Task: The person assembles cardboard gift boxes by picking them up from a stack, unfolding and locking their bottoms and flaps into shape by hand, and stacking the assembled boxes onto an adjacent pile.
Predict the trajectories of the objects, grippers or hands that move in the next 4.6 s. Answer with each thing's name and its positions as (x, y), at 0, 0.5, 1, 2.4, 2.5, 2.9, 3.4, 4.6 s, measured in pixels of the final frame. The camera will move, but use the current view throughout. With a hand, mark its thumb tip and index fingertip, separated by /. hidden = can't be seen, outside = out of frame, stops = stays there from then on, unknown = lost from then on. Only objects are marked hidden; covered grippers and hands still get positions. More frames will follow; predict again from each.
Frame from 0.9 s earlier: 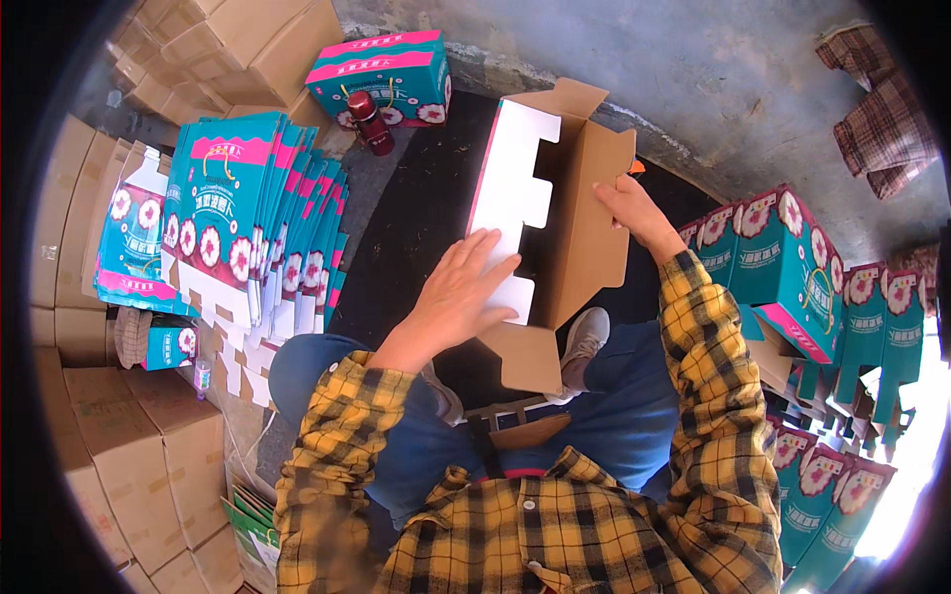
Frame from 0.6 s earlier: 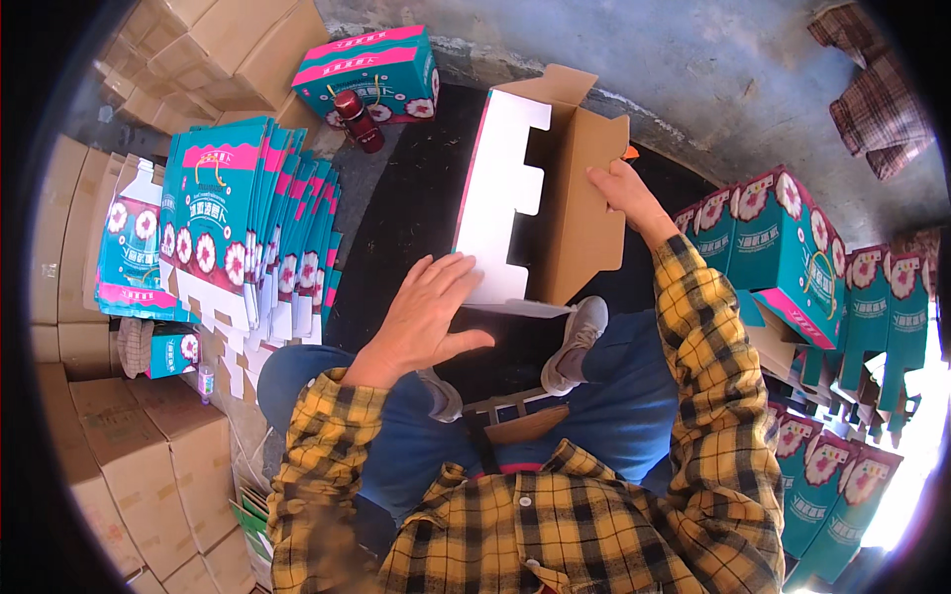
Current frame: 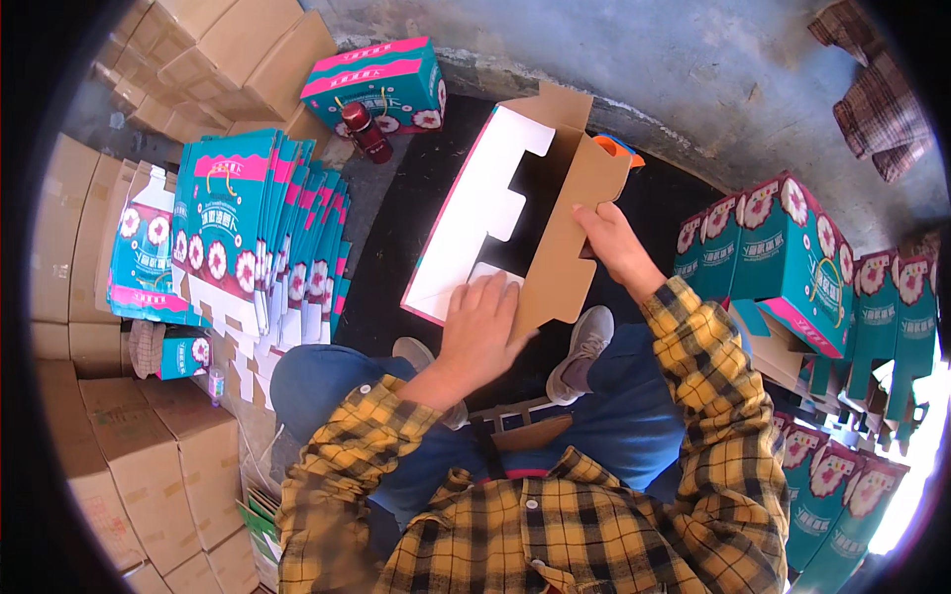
teal and pink cardboard gift box: (513, 215) (508, 224) (504, 222) (509, 218) (508, 196) (510, 240) (508, 277) (515, 283)
left hand: (529, 327)/(517, 281) (461, 296)/(461, 267) (486, 281)/(467, 234) (428, 260)/(419, 250) (406, 255)/(399, 234) (378, 264)/(405, 262) (459, 294)/(430, 278) (411, 271)/(412, 267)
right hand: (585, 197)/(575, 194) (612, 159)/(587, 187) (563, 249)/(554, 196) (637, 181)/(608, 195) (647, 172)/(618, 177) (622, 207)/(613, 197) (563, 229)/(586, 237) (578, 263)/(557, 210)

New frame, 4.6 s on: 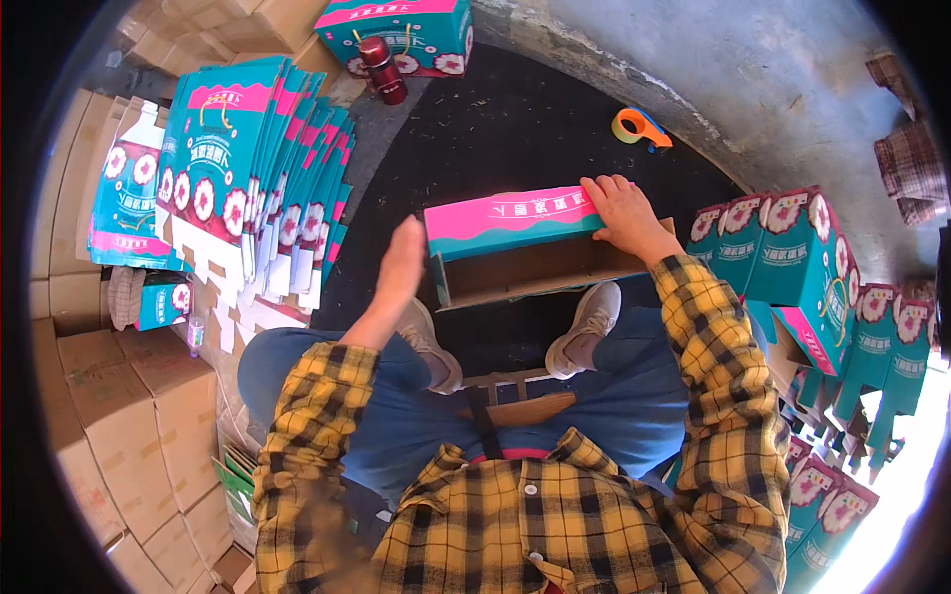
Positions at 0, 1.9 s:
teal and pink cardboard gift box: (532, 247) (679, 177)
left hand: (423, 224)/(420, 219) (545, 234)/(517, 194)
right hand: (601, 233)/(587, 175) (767, 226)/(793, 196)

